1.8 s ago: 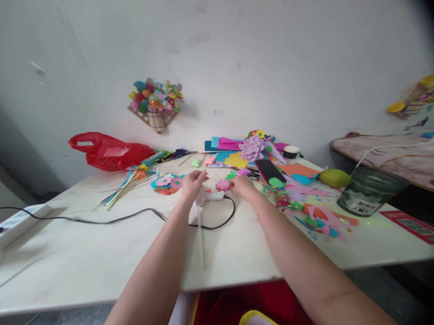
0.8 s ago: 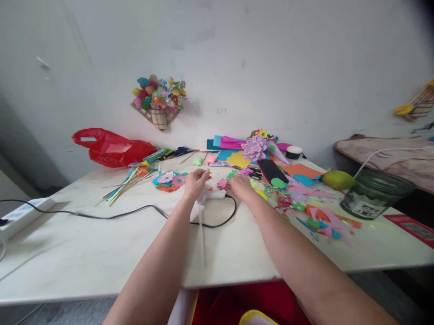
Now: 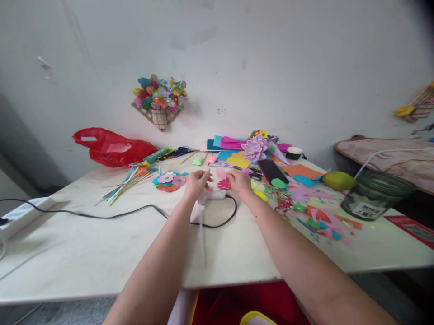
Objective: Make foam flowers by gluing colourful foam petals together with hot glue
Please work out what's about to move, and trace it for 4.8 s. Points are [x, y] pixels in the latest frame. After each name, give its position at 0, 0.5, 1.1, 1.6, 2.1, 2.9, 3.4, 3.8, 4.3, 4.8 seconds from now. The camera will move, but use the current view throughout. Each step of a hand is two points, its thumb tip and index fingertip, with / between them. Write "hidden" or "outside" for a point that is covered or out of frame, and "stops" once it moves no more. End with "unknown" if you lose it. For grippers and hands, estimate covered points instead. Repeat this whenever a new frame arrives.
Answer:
white hot glue gun: [207, 196] [207, 196] [207, 196] [207, 196] [206, 196] [227, 170] [234, 164] [230, 167] stops
pink foam flower: [222, 174] [214, 183] [213, 180] [213, 174] [207, 169] [197, 165] [203, 170] stops
left hand: [211, 170]/[212, 177] [209, 173]/[210, 178] [208, 169]/[210, 176] [208, 172]/[209, 176] [203, 168]/[203, 170] [196, 167]/[193, 168] [202, 172]/[199, 173] [204, 173]/[202, 175] stops
right hand: [229, 175]/[227, 176] [218, 179]/[213, 177] [218, 176]/[215, 177] [216, 177]/[215, 182] [215, 199]/[208, 186] [227, 177]/[228, 175] [231, 173]/[233, 175] [227, 176]/[231, 180] [225, 177]/[227, 177] [225, 178]/[226, 175]

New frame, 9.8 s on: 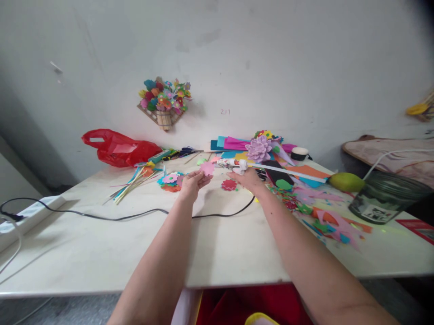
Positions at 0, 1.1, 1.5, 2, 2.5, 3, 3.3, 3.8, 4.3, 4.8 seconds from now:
white hot glue gun: [235, 165] [212, 195] stops
pink foam flower: [207, 169] [207, 164] [211, 166] [212, 168] [217, 171] [220, 175] [221, 175] [221, 176] [222, 178] [223, 179]
small green foam circle: hidden hidden hidden hidden [226, 169] [224, 173] [224, 174] [221, 177] hidden hidden
left hand: [205, 172]/[204, 173] [205, 168]/[203, 169] [209, 170]/[208, 171] [210, 171]/[209, 172] [215, 174]/[214, 176] [218, 176]/[216, 178] [219, 177]/[217, 179] [218, 176]/[216, 178] [221, 178]/[218, 175] [222, 178]/[218, 182]
right hand: [229, 174]/[231, 174] [230, 179]/[228, 181] [234, 187]/[238, 186] [234, 181]/[236, 182] [227, 171]/[226, 170] [223, 172]/[221, 172] [223, 174]/[221, 173] [227, 167]/[225, 167] [221, 174]/[224, 179] [221, 174]/[224, 178]

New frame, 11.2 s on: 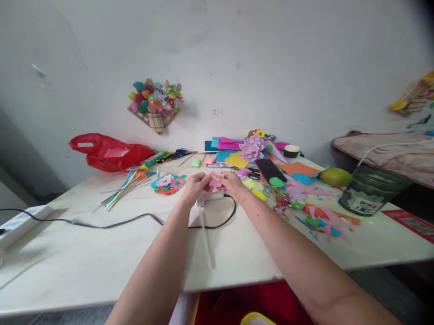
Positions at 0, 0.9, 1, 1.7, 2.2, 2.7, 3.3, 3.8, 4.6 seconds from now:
pink foam flower: [216, 181] [216, 180] [216, 180] [218, 203] [218, 203] [218, 203] [217, 209] [217, 206] [217, 184]
small green foam circle: hidden [217, 178] [216, 178] [218, 204] [218, 204] [218, 204] [217, 209] [217, 206] [217, 184]

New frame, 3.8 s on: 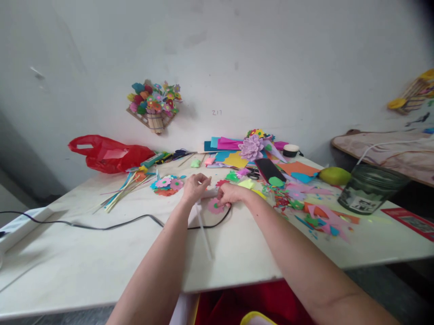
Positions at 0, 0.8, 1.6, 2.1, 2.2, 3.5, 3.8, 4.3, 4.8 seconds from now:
pink foam flower: [216, 206] [217, 184] [217, 180] stops
small green foam circle: [216, 206] [217, 184] [217, 181] [217, 180] [217, 179] hidden hidden [218, 177] [220, 180]
right hand: [219, 208]/[221, 204] [218, 181]/[225, 184] [215, 179]/[220, 183] [215, 177]/[219, 182] stops

